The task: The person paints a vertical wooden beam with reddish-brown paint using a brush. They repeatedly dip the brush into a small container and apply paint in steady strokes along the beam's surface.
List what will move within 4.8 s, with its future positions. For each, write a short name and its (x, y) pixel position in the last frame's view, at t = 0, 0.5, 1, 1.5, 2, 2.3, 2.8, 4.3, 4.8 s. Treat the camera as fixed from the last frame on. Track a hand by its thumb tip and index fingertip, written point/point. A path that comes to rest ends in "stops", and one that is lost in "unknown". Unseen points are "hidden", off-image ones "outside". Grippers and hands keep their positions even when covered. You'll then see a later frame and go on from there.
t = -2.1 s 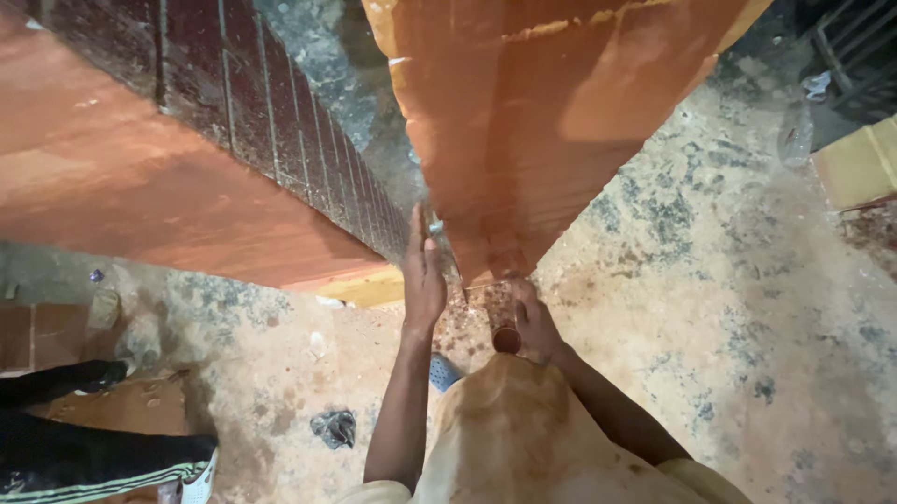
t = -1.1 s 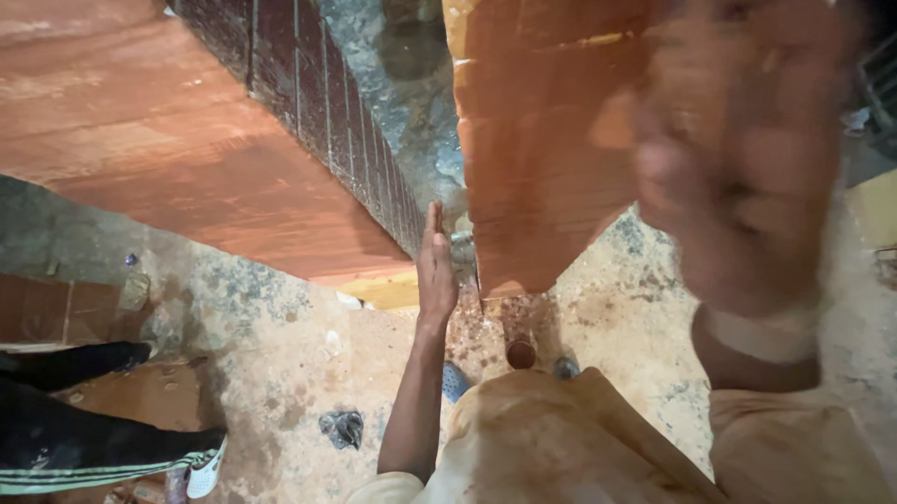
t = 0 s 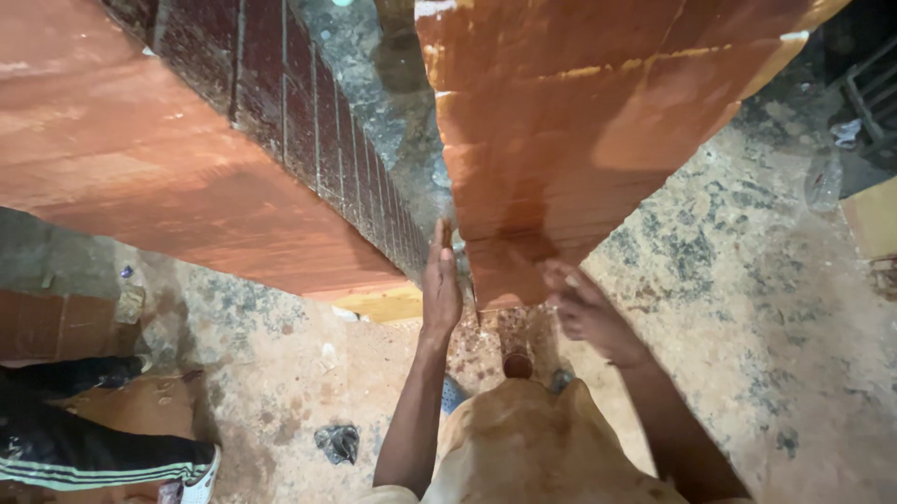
wide paintbrush coated in reddish-brown paint: (540, 263) (524, 261) (508, 259) (723, 134) (576, 231) (606, 235) (876, 27) (604, 270) (475, 298)
left hand: (446, 247)/(439, 218) (454, 242)/(446, 205) (448, 247)/(438, 205) (444, 243)/(437, 205) (458, 242)/(444, 200) (462, 244)/(444, 201) (461, 245)/(442, 205) (473, 255)/(448, 213) (470, 265)/(454, 229)
right hand: (558, 302)/(552, 264) (782, 230)/(800, 120) (522, 316)/(519, 275) (749, 244)/(702, 167) (585, 287)/(591, 245) (629, 294)/(625, 251) (856, 181)/outside (616, 316)/(612, 296) (484, 332)/(480, 320)

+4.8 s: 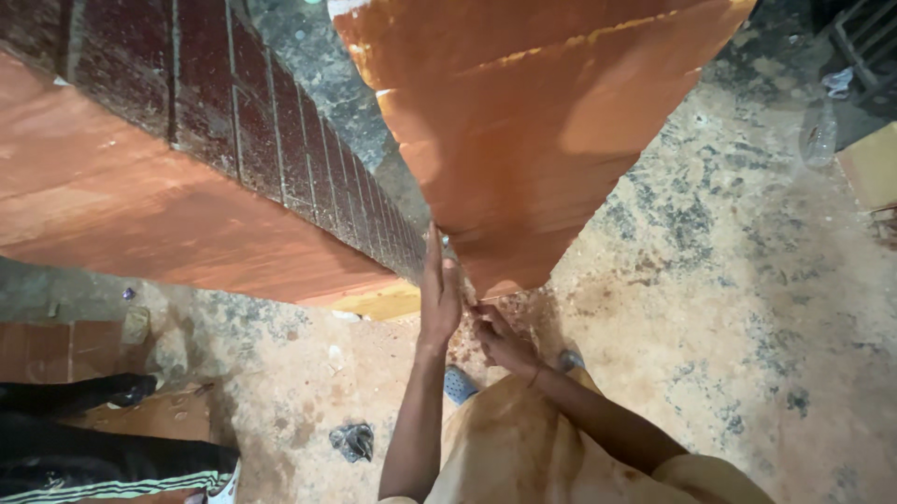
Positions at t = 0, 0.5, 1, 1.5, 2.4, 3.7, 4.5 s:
wide paintbrush coated in reddish-brown paint: (465, 288) (611, 264) (500, 271) (581, 244) (591, 225) (481, 221) (432, 218)
left hand: (449, 258)/(432, 222) (460, 260)/(449, 234) (443, 255)/(432, 220) (437, 253)/(429, 212) (429, 259)/(426, 209) (397, 254)/(393, 213) (379, 258)/(364, 203)
right hand: (478, 322)/(473, 310) (601, 287)/(610, 273) (520, 301)/(518, 283) (568, 288)/(579, 259) (578, 282)/(594, 253) (530, 287)/(512, 259) (479, 297)/(470, 258)

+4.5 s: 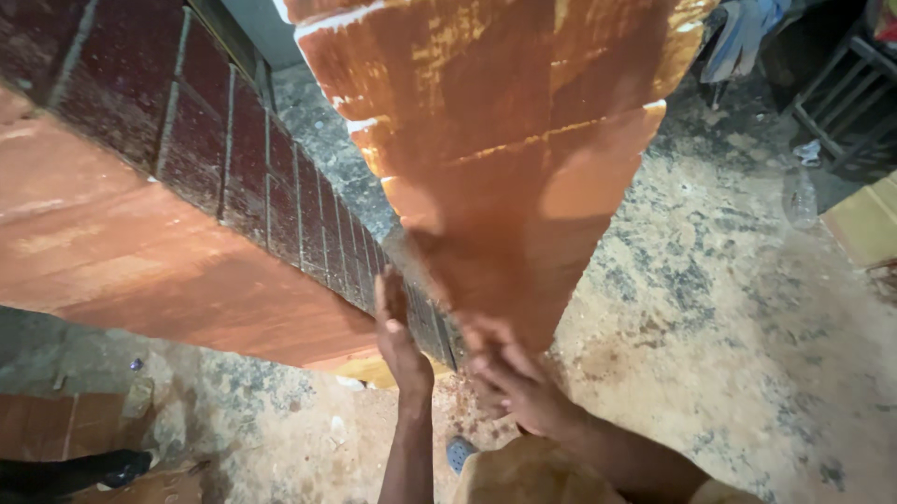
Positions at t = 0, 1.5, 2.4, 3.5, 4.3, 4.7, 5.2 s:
wide paintbrush coated in reddish-brown paint: (437, 287) (649, 199) (501, 181) (572, 203) (516, 329) (612, 230) (585, 314)
left hand: (390, 324)/(377, 275) (411, 286)/(394, 229) (415, 286)/(399, 234) (409, 302)/(410, 251) (412, 310)/(403, 254) (426, 305)/(404, 254) (441, 294)/(397, 256)
right hand: (481, 360)/(472, 323) (695, 275)/(660, 224) (593, 279)/(527, 231) (619, 305)/(602, 241) (532, 365)/(526, 339) (632, 317)/(629, 258) (590, 356)/(586, 333)

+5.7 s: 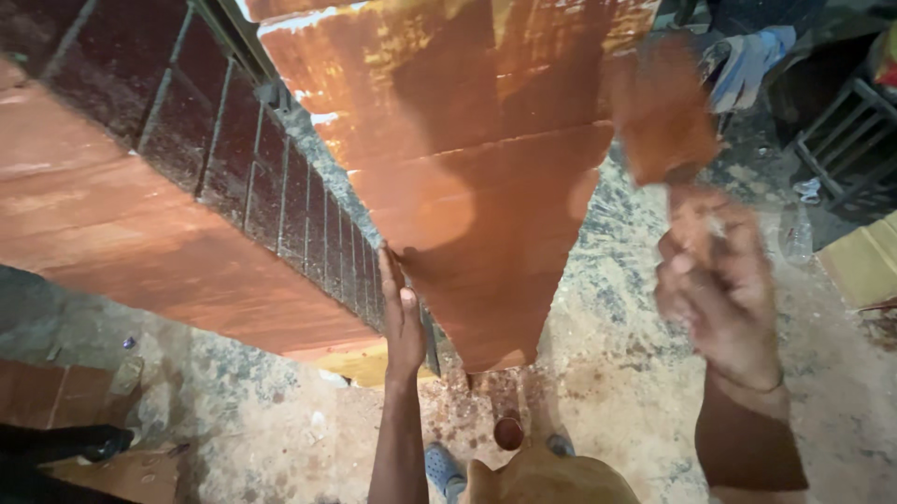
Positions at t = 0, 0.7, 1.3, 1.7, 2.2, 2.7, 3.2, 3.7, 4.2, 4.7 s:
wide paintbrush coated in reddish-brown paint: (676, 157) (517, 333) (587, 179) (490, 348) (474, 255) (461, 313) (458, 272) (459, 261) (517, 307) (585, 224)
left hand: (409, 291)/(379, 249) (415, 292)/(392, 256) (407, 293)/(397, 256) (405, 291)/(399, 255) (406, 289)/(399, 254) (388, 292)/(402, 258) (390, 294)/(404, 261) (390, 300)/(405, 269) (408, 300)/(413, 271) (418, 304)/(410, 276)
right hand: (672, 269)/(685, 205) (537, 377)/(531, 342) (575, 296)/(586, 232) (495, 384)/(494, 354) (506, 344)/(498, 282) (469, 361)/(471, 333) (496, 322)/(479, 286) (474, 320)/(475, 287) (529, 344)/(528, 340) (580, 289)/(590, 257)

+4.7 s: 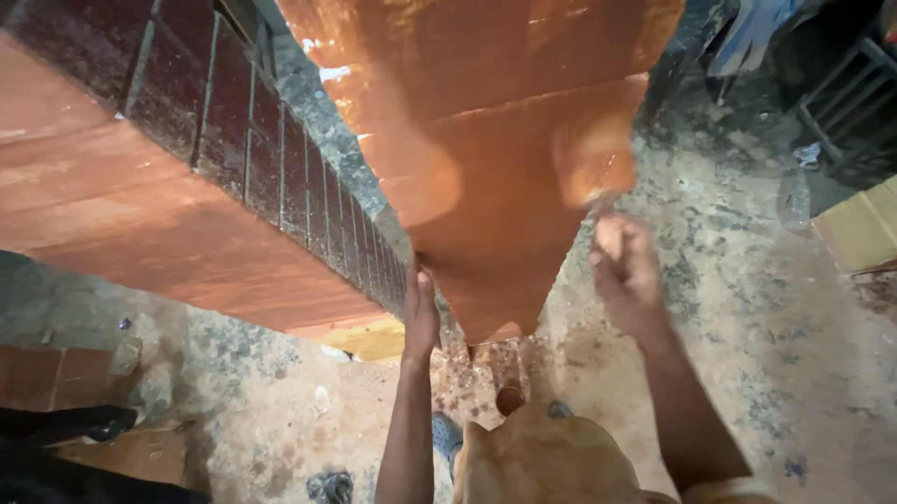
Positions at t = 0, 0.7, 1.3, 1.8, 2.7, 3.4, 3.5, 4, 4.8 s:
wide paintbrush coated in reddish-brown paint: (598, 186) (583, 228) (556, 289) (550, 275) (526, 314) (608, 307) (555, 296) (527, 305) (482, 300)
left hand: (423, 274)/(413, 245) (420, 263)/(405, 238) (424, 261)/(409, 248) (422, 260)/(413, 260) (433, 263)/(422, 265) (427, 262)/(417, 261) stops
right hand: (592, 255)/(603, 221) (606, 289)/(608, 253) (564, 326)/(570, 306) (542, 314)/(543, 298) (508, 348)/(522, 326) (598, 327)/(603, 314) (548, 329)/(562, 312) (535, 340)/(537, 320) (498, 344)/(498, 319)

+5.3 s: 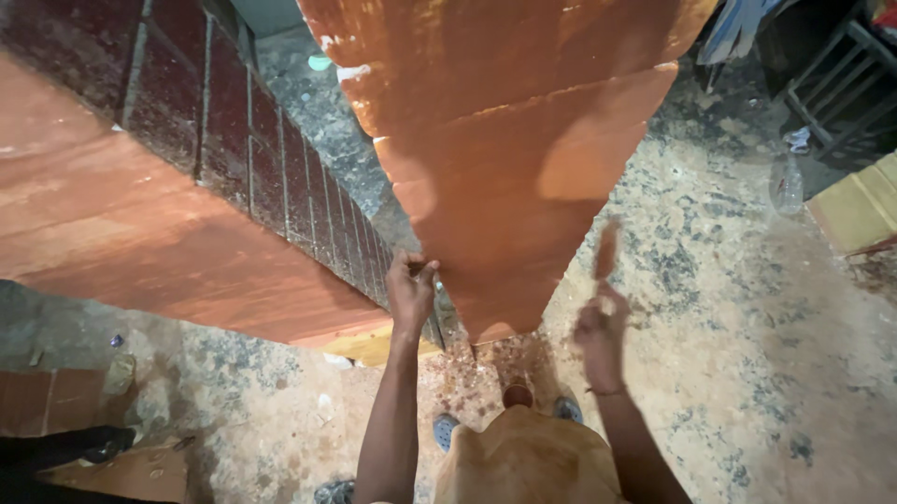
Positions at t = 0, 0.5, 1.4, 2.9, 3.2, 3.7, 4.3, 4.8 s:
wide paintbrush coated in reddish-brown paint: (604, 266) (519, 282) (491, 293) (570, 250) (528, 290) (605, 244) (545, 321) (547, 259)
left hand: (434, 262)/(424, 263) (434, 262)/(424, 263) (436, 261)/(424, 262) (464, 301)/(431, 258) (470, 303)/(441, 261) (468, 304)/(440, 261) (468, 304)/(443, 265) (466, 309)/(444, 267)
right hand: (580, 309)/(597, 285) (535, 332)/(534, 308) (520, 343)/(519, 319) (585, 318)/(594, 286) (544, 337)/(546, 316) (623, 309)/(626, 279) (556, 349)/(557, 332) (567, 329)/(574, 297)

